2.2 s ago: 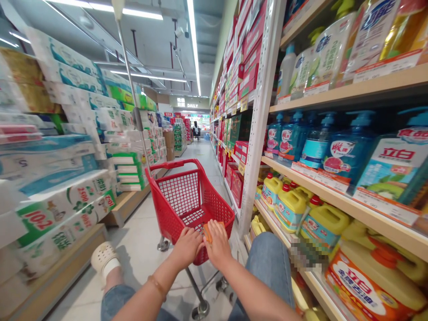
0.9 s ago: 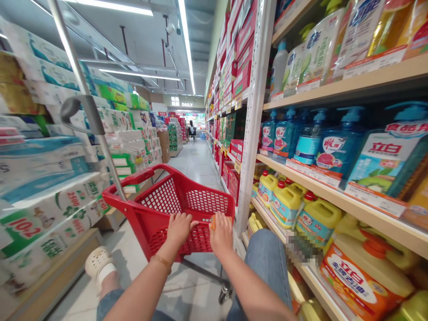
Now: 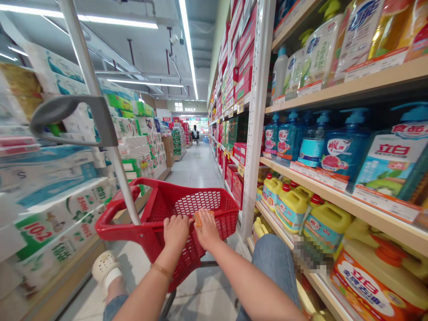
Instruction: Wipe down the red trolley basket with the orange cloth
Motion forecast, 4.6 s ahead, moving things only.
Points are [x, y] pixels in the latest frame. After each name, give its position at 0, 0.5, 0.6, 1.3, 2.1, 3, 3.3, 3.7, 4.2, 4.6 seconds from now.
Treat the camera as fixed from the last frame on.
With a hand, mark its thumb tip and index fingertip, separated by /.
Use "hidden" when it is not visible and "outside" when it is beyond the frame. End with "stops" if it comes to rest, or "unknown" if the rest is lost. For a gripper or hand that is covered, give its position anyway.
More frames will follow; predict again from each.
red shopping trolley: [177, 227] [180, 228] [181, 229] [185, 224] [181, 216] [187, 219] [184, 222] [184, 225] [185, 222] [186, 220]
orange cloth: [198, 219] [191, 224] [192, 224] [197, 214] [209, 216] [215, 208] [206, 211] [196, 205] [203, 200] [198, 209]
left hand: [191, 220]/[187, 224] [154, 228]/[143, 236] [154, 228]/[143, 240] unknown
right hand: [199, 223]/[201, 210] [191, 228]/[192, 213] [192, 228]/[192, 212] [195, 217]/[193, 207] [209, 220]/[210, 203] [213, 208]/[214, 197] [205, 215]/[204, 199] [193, 207]/[193, 195] [198, 202]/[198, 193] [193, 210]/[191, 199]

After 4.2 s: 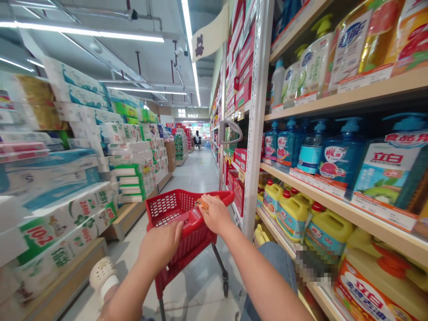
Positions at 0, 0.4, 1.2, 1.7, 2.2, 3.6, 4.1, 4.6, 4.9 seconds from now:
red shopping trolley: [184, 227] [184, 226] [185, 227] [180, 227] [173, 229] [182, 230] [191, 224] [197, 226] [199, 226]
orange cloth: [203, 205] [197, 214] [202, 222] [210, 219] [221, 210] [211, 210] [199, 227] [199, 239] [208, 234]
left hand: [184, 225]/[179, 231] [180, 226]/[183, 234] [186, 220]/[190, 227] [184, 220]/[185, 228] [185, 223]/[186, 226] [176, 232]/[172, 240] [185, 242]/[182, 247] [194, 261]/[187, 272] [193, 269]/[188, 272]
right hand: [197, 207]/[197, 198] [192, 215]/[190, 205] [201, 222]/[199, 212] [208, 222]/[207, 209] [218, 214]/[217, 201] [209, 214]/[209, 204] [199, 229]/[199, 217] [199, 241]/[196, 231] [206, 237]/[204, 229]

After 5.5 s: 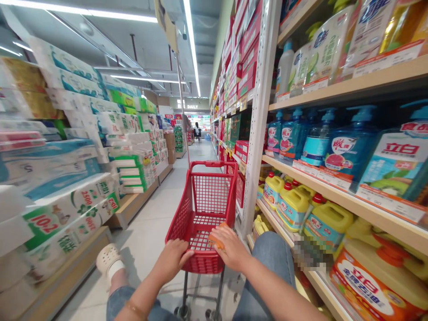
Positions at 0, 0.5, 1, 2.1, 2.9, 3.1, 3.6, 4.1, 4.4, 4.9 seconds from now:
red shopping trolley: [204, 216] [204, 216] [198, 210] [199, 207] [194, 207] [191, 207] [190, 206] [187, 209] [186, 211] [183, 215]
orange cloth: [216, 241] [219, 241] [219, 229] [214, 229] [219, 223] [219, 222] [220, 222] [225, 220] [223, 219] [221, 212]
left hand: [192, 250]/[186, 255] [196, 250]/[192, 254] [197, 244]/[195, 244] [202, 238]/[200, 241] [206, 237]/[202, 235] [206, 235]/[202, 232] [201, 225]/[198, 221] [203, 216]/[198, 216] [198, 214]/[194, 214] [192, 212]/[184, 215]
right hand: [215, 246]/[210, 234] [217, 246]/[214, 231] [217, 234]/[215, 223] [215, 231]/[212, 221] [219, 225]/[218, 216] [219, 224]/[218, 215] [218, 225]/[216, 217] [224, 219]/[224, 212] [223, 219]/[222, 211] [219, 213]/[219, 205]

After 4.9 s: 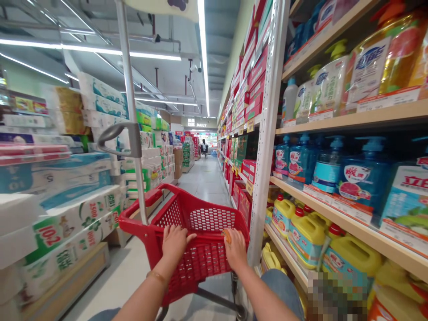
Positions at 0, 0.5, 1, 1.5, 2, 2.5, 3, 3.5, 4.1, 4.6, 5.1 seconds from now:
red shopping trolley: [187, 236] [192, 241] [199, 238] [200, 241] [202, 241] [202, 241] [204, 237] [200, 238] [192, 230] [190, 231] [194, 230]
orange cloth: [227, 236] [219, 230] [213, 228] [208, 229] [201, 232] [198, 239] [202, 232] [211, 225] [213, 234] [217, 226] [216, 220]
left hand: [197, 233]/[189, 236] [192, 232]/[185, 236] [172, 219]/[164, 216] [178, 235]/[172, 239] [179, 233]/[172, 243] [179, 234]/[173, 244] [181, 233]/[175, 245] [178, 232]/[174, 244] [197, 233]/[193, 243] [194, 221]/[194, 222] [185, 215]/[184, 214]
right hand: [225, 236]/[225, 228] [216, 232]/[217, 224] [211, 230]/[210, 222] [206, 230]/[205, 221] [194, 243]/[197, 216] [187, 251]/[190, 231] [201, 228]/[197, 221] [207, 226]/[211, 213] [211, 238]/[215, 221] [212, 223]/[210, 217] [213, 219]/[215, 211]

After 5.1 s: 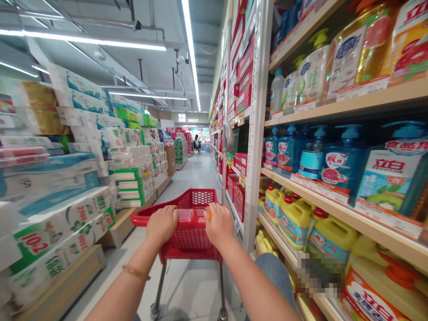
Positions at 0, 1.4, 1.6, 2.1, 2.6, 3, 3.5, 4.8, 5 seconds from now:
red shopping trolley: [187, 225] [202, 226] [201, 226] [198, 227] [194, 227] [191, 228] [185, 233] [188, 236] [192, 233]
orange cloth: [208, 214] [217, 202] [208, 205] [204, 216] [217, 215] [223, 212] [216, 212] [201, 230] [202, 231]
left hand: [177, 211]/[177, 210] [190, 217]/[186, 230] [188, 217]/[187, 230] [189, 220]/[194, 229] [196, 221]/[198, 229] [196, 219]/[198, 226] [195, 222]/[196, 226] [192, 243]/[189, 248] [187, 248]/[184, 255]
right hand: [205, 213]/[207, 206] [212, 203]/[212, 196] [207, 206]/[209, 197] [204, 213]/[204, 205] [197, 224]/[200, 220] [203, 222]/[207, 215] [199, 225]/[201, 212] [199, 231]/[197, 222] [199, 233]/[199, 221]

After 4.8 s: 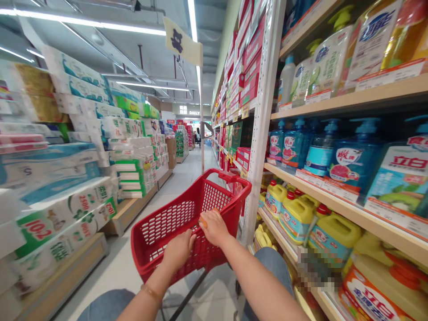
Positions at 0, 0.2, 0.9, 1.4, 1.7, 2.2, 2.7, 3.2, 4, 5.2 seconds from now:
red shopping trolley: [191, 227] [195, 225] [193, 223] [196, 221] [198, 219] [202, 220] [202, 217] [195, 217] [188, 220] [176, 225]
orange cloth: [203, 222] [205, 223] [203, 221] [207, 225] [210, 231] [220, 237] [225, 234] [222, 234] [228, 235] [211, 226]
left hand: [194, 235]/[191, 239] [190, 239]/[186, 245] [184, 252]/[178, 262] [196, 260]/[192, 264] [194, 253]/[189, 259] [198, 253]/[193, 257] [204, 254]/[203, 254] [207, 251]/[204, 252] [212, 241]/[206, 238] [195, 227]/[194, 229]
right hand: [201, 223]/[200, 214] [202, 225]/[201, 214] [199, 226]/[198, 216] [203, 228]/[201, 222] [206, 232]/[204, 225] [218, 239]/[214, 230] [224, 237]/[221, 228] [221, 236]/[219, 226] [227, 238]/[226, 227] [211, 228]/[213, 217]

